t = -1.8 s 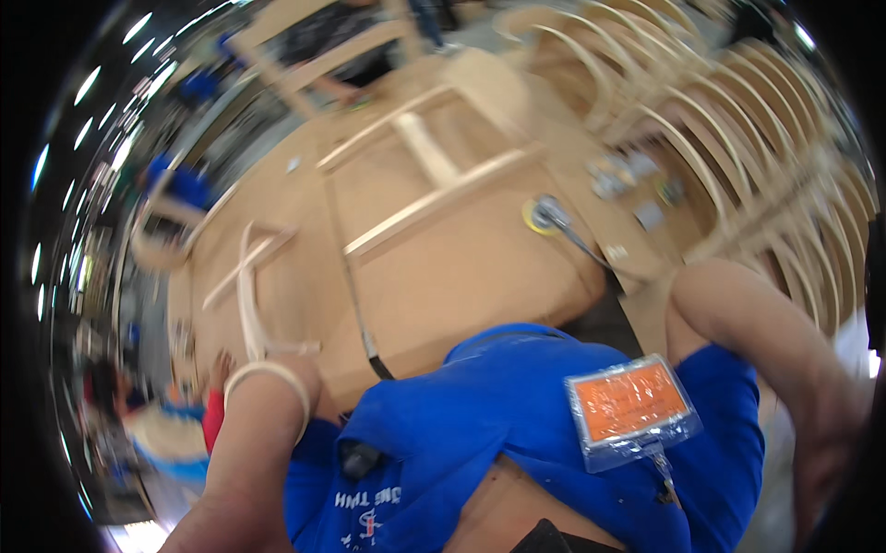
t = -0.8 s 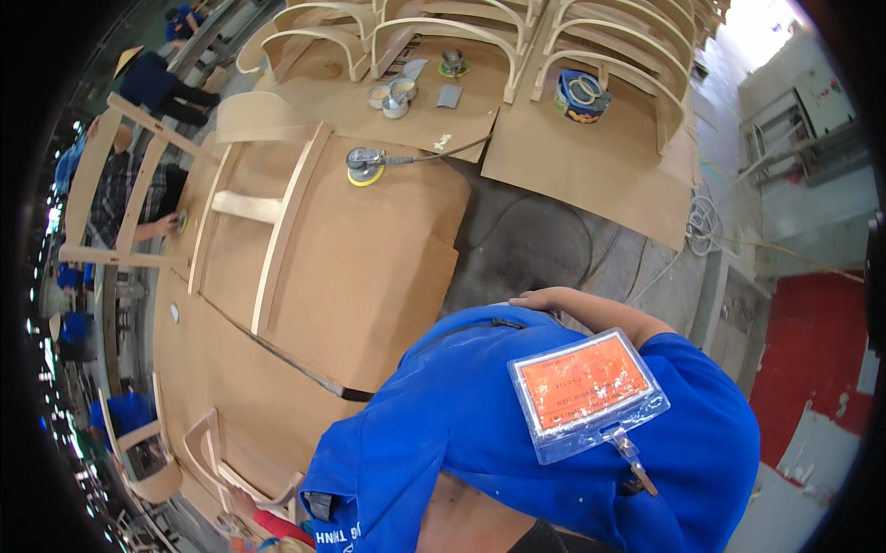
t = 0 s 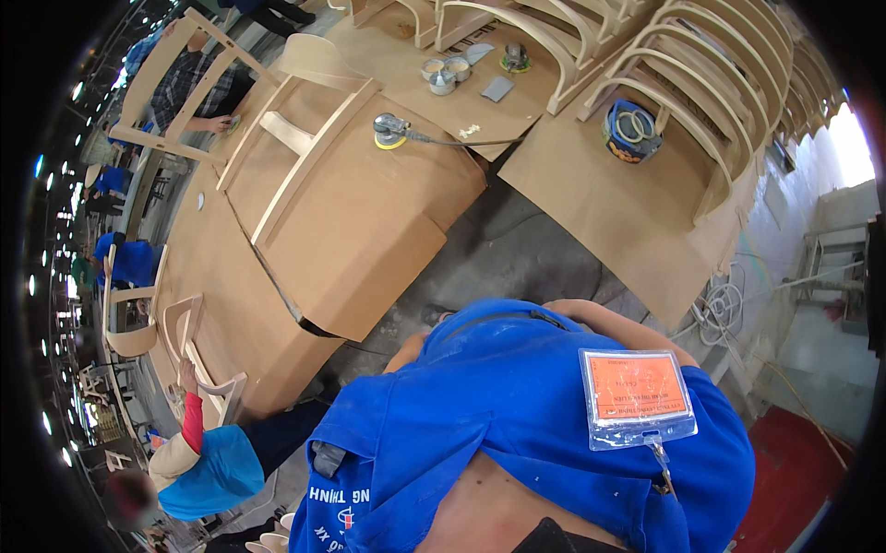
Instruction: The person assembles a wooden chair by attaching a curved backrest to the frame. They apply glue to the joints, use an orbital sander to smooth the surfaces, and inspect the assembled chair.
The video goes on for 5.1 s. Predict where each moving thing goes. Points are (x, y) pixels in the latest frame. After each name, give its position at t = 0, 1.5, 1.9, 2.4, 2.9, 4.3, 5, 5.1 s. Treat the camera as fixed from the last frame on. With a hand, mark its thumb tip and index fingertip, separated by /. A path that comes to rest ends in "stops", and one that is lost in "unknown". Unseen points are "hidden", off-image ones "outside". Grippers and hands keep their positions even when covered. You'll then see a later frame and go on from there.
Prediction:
wooden chair back frame with curved backrest: (293, 131) (293, 131) (294, 120) (297, 122) (299, 126) (157, 190) (166, 208) (166, 214)
left hand: (432, 346)/(427, 337) (330, 236)/(329, 228) (331, 157)/(322, 145) (333, 150)/(331, 149) (341, 152)/(340, 151) (148, 225)/(149, 210) (156, 333)/(168, 320) (151, 336)/(163, 324)
right hand: (533, 314)/(534, 320) (440, 184)/(442, 164) (404, 148)/(393, 125) (395, 140)/(395, 119) (359, 82)/(370, 75) (167, 103)/(149, 81) (201, 73)/(210, 62) (203, 74)/(214, 58)

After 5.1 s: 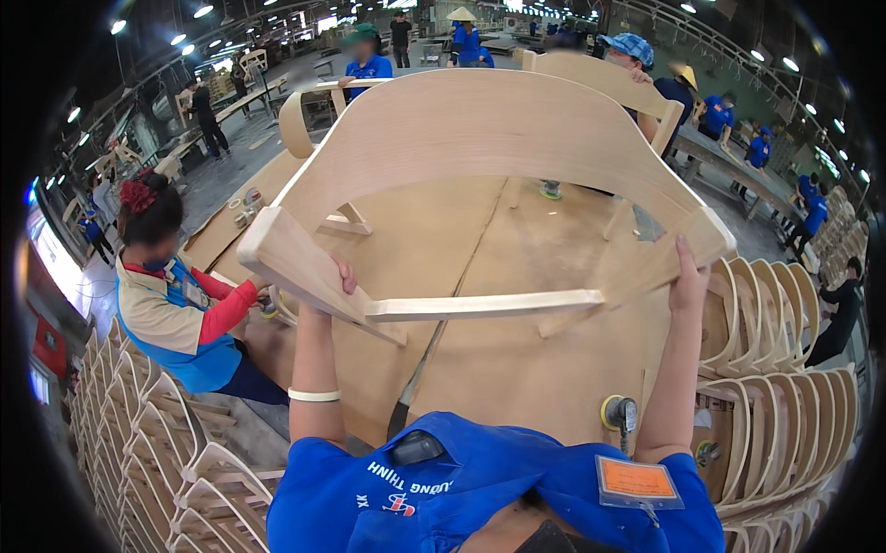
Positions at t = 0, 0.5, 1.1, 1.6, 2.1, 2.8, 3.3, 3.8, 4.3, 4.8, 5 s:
wooden chair back frame with curved backrest: (487, 228) (501, 255) (484, 251) (485, 251) (487, 252) (497, 251) (499, 248) (502, 247) stops
left hand: (318, 259)/(341, 272) (326, 221)/(356, 243) (349, 228)/(368, 239) (351, 234)/(365, 242) (349, 233)/(364, 244) (330, 223)/(358, 250) (331, 230)/(359, 247) (331, 223)/(358, 249) stops
right hand: (677, 241)/(684, 230) (724, 293)/(732, 287) (727, 280)/(732, 279) (729, 285)/(727, 284) (729, 288)/(730, 285) (724, 298)/(732, 290) (723, 298)/(736, 291) (719, 300)/(735, 290) stops

